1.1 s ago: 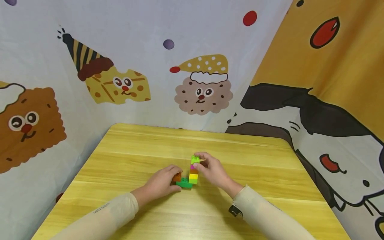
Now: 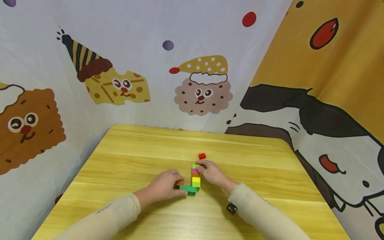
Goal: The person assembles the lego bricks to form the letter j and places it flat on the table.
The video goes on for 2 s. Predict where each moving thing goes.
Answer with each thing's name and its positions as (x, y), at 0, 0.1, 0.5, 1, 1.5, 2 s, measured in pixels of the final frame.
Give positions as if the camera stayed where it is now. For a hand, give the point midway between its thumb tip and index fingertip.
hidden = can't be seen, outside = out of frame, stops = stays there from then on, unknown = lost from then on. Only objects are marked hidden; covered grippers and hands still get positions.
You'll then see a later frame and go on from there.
right hand: (197, 165) (197, 165) (197, 165) (201, 164) (206, 153) unknown

